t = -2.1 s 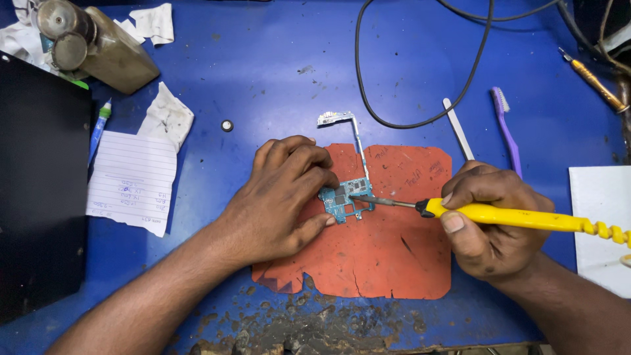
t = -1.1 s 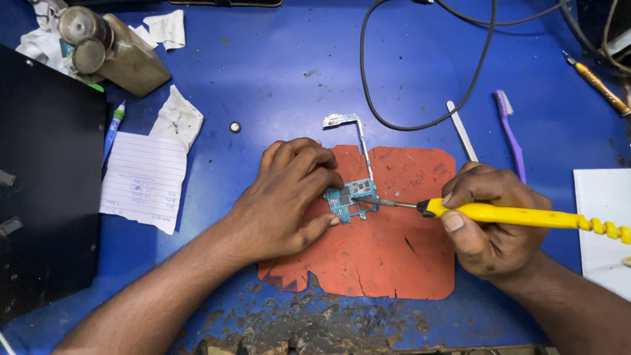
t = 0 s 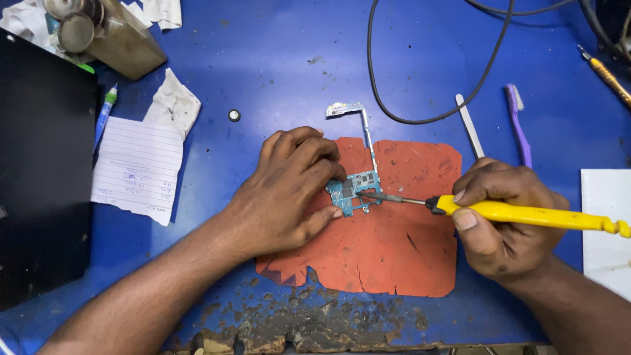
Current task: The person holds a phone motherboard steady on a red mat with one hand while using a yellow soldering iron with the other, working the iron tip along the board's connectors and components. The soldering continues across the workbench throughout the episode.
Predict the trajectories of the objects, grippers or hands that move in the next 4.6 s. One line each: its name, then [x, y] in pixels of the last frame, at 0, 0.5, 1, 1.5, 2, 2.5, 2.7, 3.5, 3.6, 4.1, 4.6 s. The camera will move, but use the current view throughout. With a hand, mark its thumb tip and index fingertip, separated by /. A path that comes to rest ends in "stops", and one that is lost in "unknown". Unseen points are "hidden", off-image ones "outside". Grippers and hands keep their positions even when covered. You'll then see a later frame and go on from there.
right hand: [464, 200]/[473, 194] [459, 202]/[469, 195] [454, 203]/[464, 195] [451, 202]/[459, 193] [450, 202]/[459, 193] [450, 203]/[460, 193] [449, 203]/[459, 194] [453, 203]/[463, 195] [451, 203]/[461, 195] [453, 205]/[463, 196] [456, 203]/[464, 196]

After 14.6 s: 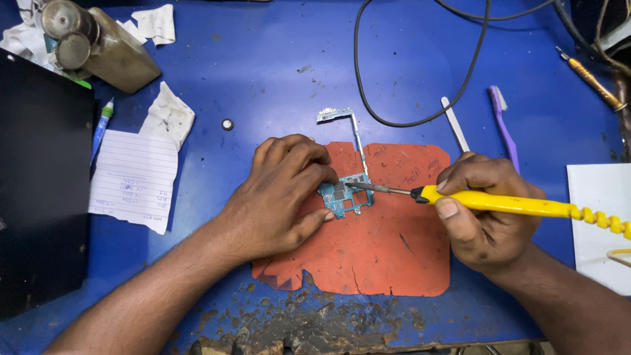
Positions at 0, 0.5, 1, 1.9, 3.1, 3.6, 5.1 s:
yellow soldering iron: [475, 200] [474, 200] [476, 200] [476, 199] [478, 198] [481, 198] [488, 198]
right hand: [443, 193]/[455, 185] [442, 193]/[454, 185] [442, 193]/[454, 186] [444, 192]/[458, 184] [446, 191]/[460, 182] [451, 191]/[464, 182] [458, 190]/[471, 181]

